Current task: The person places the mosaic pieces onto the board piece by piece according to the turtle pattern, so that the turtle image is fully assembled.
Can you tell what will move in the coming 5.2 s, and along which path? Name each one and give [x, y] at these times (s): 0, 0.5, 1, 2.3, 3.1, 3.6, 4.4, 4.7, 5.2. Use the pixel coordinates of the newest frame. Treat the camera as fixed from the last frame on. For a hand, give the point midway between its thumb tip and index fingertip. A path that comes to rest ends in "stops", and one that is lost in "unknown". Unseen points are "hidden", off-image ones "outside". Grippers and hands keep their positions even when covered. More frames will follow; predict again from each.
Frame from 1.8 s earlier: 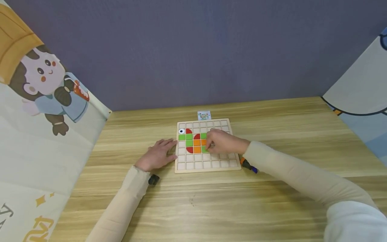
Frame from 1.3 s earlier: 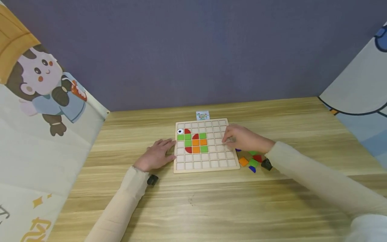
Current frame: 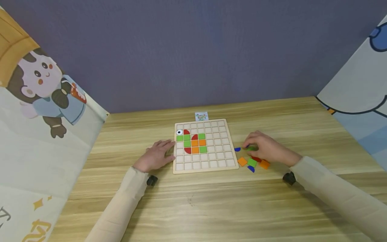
orange square tile: hidden [269, 159] [268, 158] [208, 139] stops
green square tile: [252, 149] [252, 149] [252, 149] [252, 149] [252, 149] [252, 149] [251, 156] [239, 151] [213, 147]
right hand: [248, 153] [256, 153] [273, 162] [210, 142] [229, 144] [246, 154] [256, 158] [245, 155] [219, 149]

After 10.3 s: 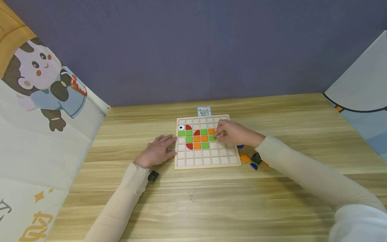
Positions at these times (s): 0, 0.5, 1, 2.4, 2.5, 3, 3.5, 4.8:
orange square tile: [245, 159] [245, 159] [245, 159] [246, 155] [244, 153] [219, 148] [212, 145] [212, 150]
right hand: [219, 140] [246, 157] [251, 164] [248, 158] [246, 157] [223, 152] [215, 149] [260, 161]

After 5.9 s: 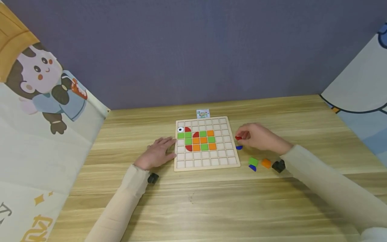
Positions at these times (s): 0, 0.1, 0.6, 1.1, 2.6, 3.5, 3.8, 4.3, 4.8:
red quarter-circle tile: [239, 137] [231, 135] [217, 131] stops
orange square tile: [266, 163] [266, 163] [266, 163] [266, 163] [266, 163] [267, 163] [260, 159] [237, 149] [221, 141]
right hand: [240, 141] [232, 138] [218, 133] [220, 132] [245, 150] [271, 169] [264, 165] [241, 154] [224, 144]

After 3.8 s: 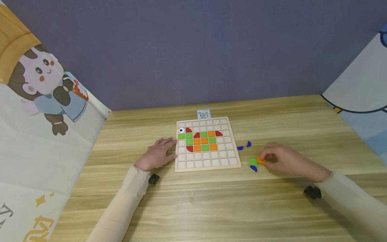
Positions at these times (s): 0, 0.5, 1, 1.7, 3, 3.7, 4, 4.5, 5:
orange square tile: [261, 160] [238, 150] [222, 141] stops
green square tile: [253, 162] [253, 162] [253, 162] [253, 162] [250, 158] [234, 150] [222, 146] stops
right hand: [265, 165] [242, 154] [224, 145] [225, 144] [254, 165] [239, 154] [226, 150] [225, 150] [248, 164]

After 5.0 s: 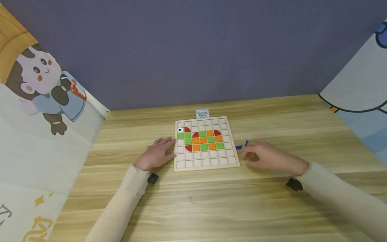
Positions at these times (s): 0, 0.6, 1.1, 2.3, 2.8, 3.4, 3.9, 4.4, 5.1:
blue half-circle tile: [252, 165] [252, 165] [233, 141] [226, 136] stops
blue half-circle tile: [247, 143] [247, 143] hidden hidden hidden [250, 145] [247, 143] [226, 145] [195, 157]
right hand: [247, 163] [253, 168] [234, 145] [230, 138] [247, 145] [252, 147] [249, 146] [229, 148] [197, 159]

